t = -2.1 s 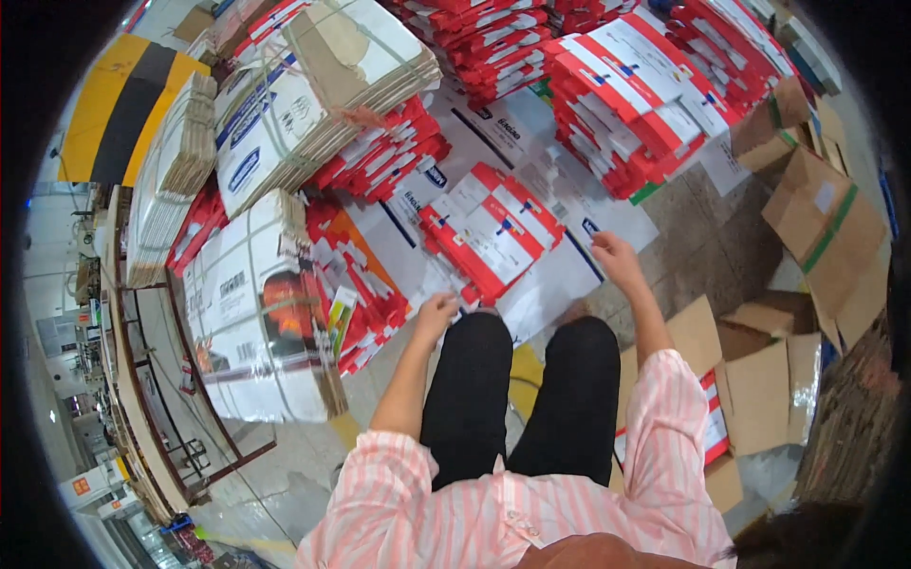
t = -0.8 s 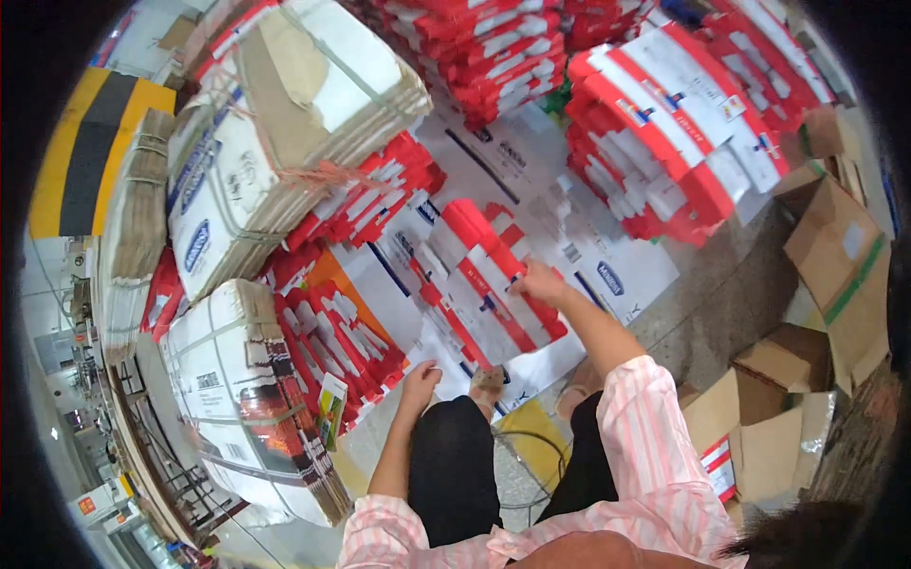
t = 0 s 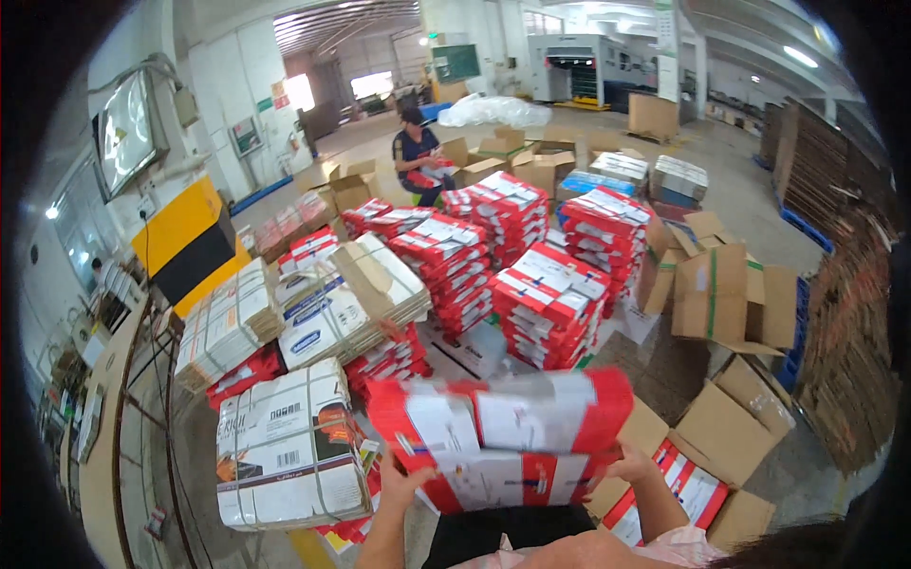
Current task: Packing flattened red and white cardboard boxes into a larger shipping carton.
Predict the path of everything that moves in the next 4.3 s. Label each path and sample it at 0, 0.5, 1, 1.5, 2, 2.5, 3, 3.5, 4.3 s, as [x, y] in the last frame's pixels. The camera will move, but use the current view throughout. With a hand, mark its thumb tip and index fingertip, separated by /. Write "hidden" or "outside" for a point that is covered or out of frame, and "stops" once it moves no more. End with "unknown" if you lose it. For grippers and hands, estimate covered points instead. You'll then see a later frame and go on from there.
banded bundle of flat red and white boxes: [505, 415] [515, 409] [573, 354] [540, 448] [517, 451] [474, 448] stops
banded bundle of flat red and white boxes: [505, 478] [488, 493] [504, 466] [398, 455] [444, 470] [416, 463] stops
left hand: [432, 468]/[413, 442] [443, 505]/[423, 465] [457, 497]/[440, 476] [410, 472]/[387, 463] [445, 490]/[431, 475] [474, 460]/[467, 437] [473, 464]/[447, 432] stops
right hand: [600, 468]/[589, 418] [577, 438]/[574, 403] [591, 417]/[590, 407] [589, 413]/[591, 407] [519, 451]/[510, 449] [490, 453]/[491, 436] [517, 445]/[514, 436] [516, 449]/[493, 429] [506, 449]/[504, 436]

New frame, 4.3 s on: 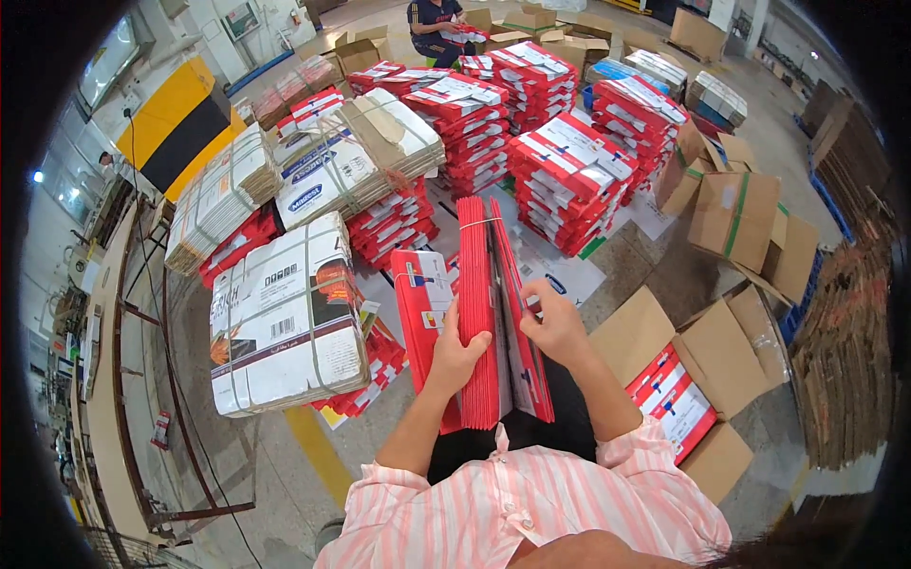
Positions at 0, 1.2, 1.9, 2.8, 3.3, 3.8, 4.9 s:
left hand: [487, 334]/[457, 297] [491, 334]/[466, 296] [497, 337]/[469, 294] [497, 338]/[467, 294] [501, 341]/[468, 292] [500, 339]/[473, 293] [473, 320]/[467, 296]

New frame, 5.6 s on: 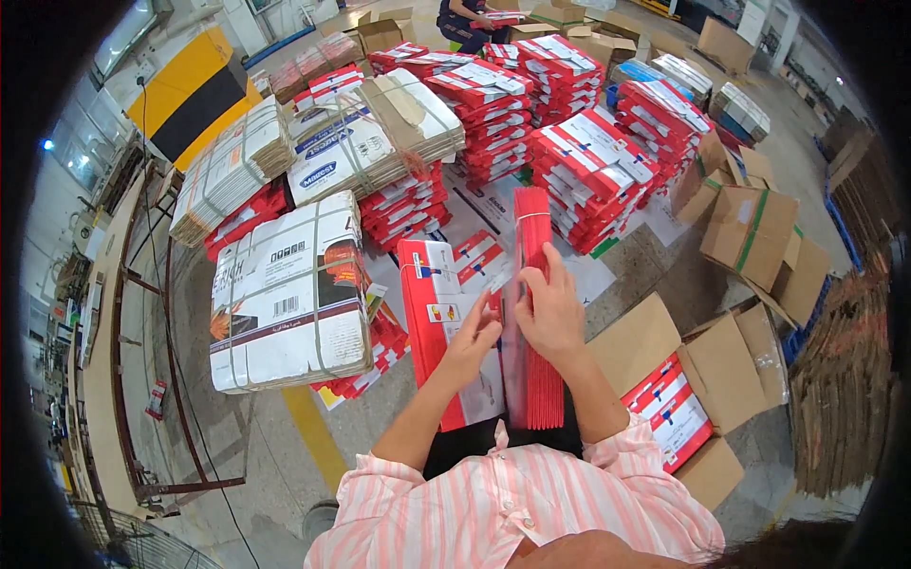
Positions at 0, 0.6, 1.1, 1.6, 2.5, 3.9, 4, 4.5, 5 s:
banded bundle of flat red and white boxes: [535, 310] [576, 343] [589, 334] stops
banded bundle of flat red and white boxes: [444, 327] [472, 336] [509, 316] [499, 316] stops
left hand: [495, 326]/[485, 296] [438, 327]/[434, 309] [514, 326]/[487, 286] [499, 327]/[471, 292] [501, 327]/[479, 289] [507, 330]/[481, 287] stops
right hand: [528, 300]/[532, 279] [613, 318]/[616, 303] [522, 312]/[526, 309] [537, 313]/[525, 292] [537, 306]/[535, 296] [530, 304]/[535, 299] [529, 305]/[534, 300] [528, 301]/[534, 297] [513, 308]/[534, 300]

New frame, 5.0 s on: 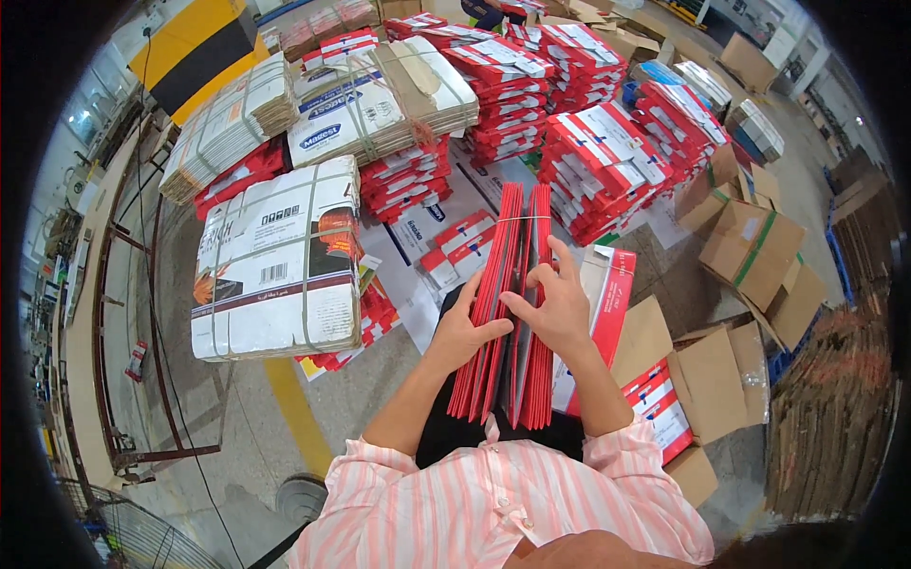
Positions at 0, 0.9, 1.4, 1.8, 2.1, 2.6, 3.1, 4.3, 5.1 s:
banded bundle of flat red and white boxes: [594, 331] [594, 331] [594, 331] [594, 331] [594, 331] [594, 331] [594, 331] [594, 331] [670, 399]
banded bundle of flat red and white boxes: [512, 307] [512, 305] [515, 305] [513, 305] [517, 307] [516, 307] [520, 306] [463, 311] [415, 316]
right hand: [516, 295]/[539, 290] [535, 297]/[546, 281] [535, 294]/[534, 281] [525, 293]/[535, 286] [526, 292]/[533, 286] [529, 295]/[524, 281] [521, 295]/[526, 288] [539, 311]/[553, 275] [642, 433]/[646, 428]

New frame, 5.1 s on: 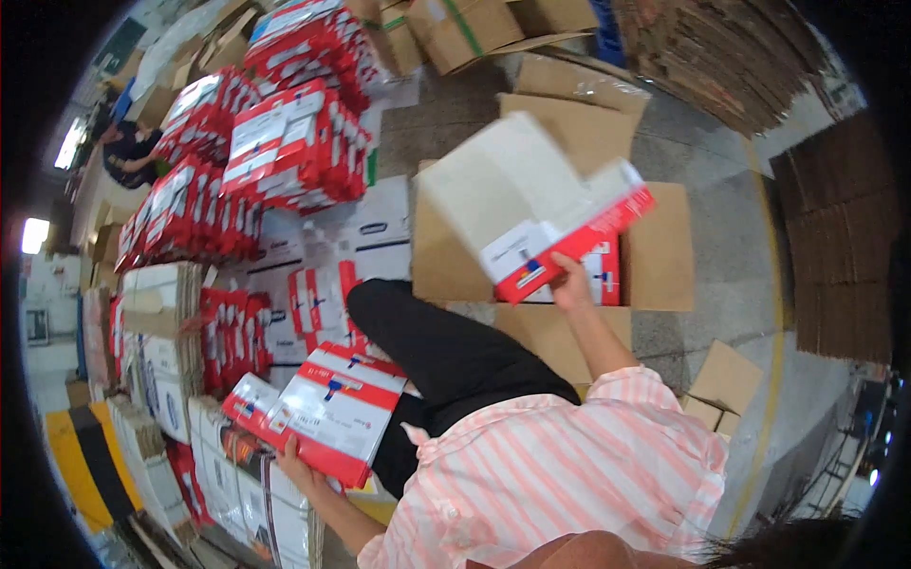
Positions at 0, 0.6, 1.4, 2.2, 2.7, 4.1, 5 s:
banded bundle of flat red and white boxes: [534, 206] [559, 254] [517, 265] [517, 265] [517, 265] hidden hidden
banded bundle of flat red and white boxes: [325, 415] [325, 405] [449, 279] [571, 228] [579, 229] [429, 346] [429, 346]
banded bundle of flat red and white boxes: [322, 302] [322, 302] [322, 302] [322, 302] [322, 302] [349, 320] [354, 303]
left hand: [293, 435]/[283, 429] [290, 430]/[284, 425] [401, 300]/[419, 280] [354, 350]/[337, 318] [366, 351]/[354, 324] [321, 357]/[314, 361] [335, 330]/[334, 330]
right hand: [551, 257]/[551, 247] [543, 278]/[544, 277] [494, 266]/[462, 261] [561, 240]/[545, 233] [557, 231]/[541, 225] [361, 317]/[364, 317] [362, 290]/[366, 292]

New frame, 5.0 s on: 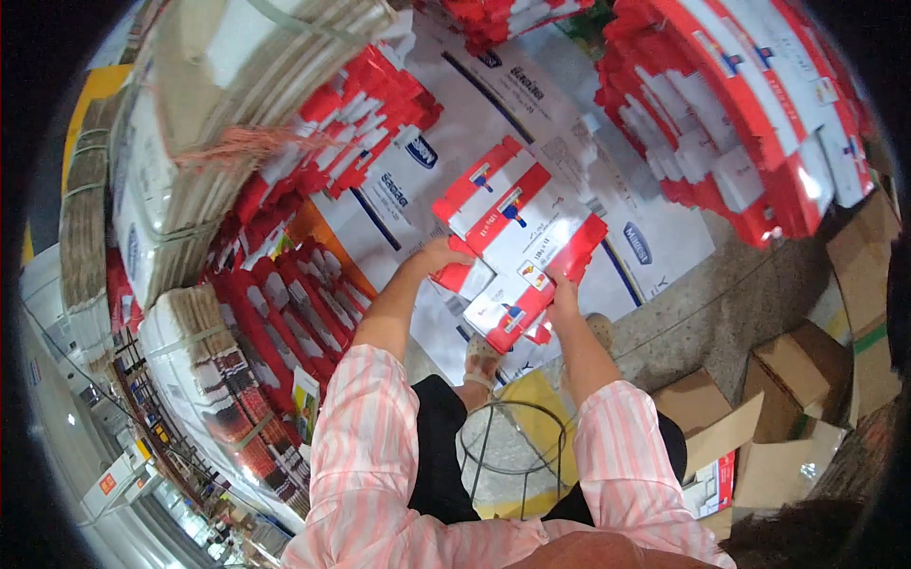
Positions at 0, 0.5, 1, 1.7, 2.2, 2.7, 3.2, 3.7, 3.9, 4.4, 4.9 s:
banded bundle of flat red and white boxes: [518, 239] [543, 311] outside outside outside outside outside outside outside stops
banded bundle of flat red and white boxes: [491, 228] [516, 397] outside outside outside stops
left hand: [474, 262]/[470, 250] [444, 337]/[448, 323] [412, 507]/[384, 473] [424, 566]/[379, 556] outside/[425, 549] outside/[421, 557] outside/[432, 556] outside/[425, 555] stops
right hand: [550, 271]/[549, 268] [635, 332]/[659, 293] outside outside outside outside outside outside outside outside outside

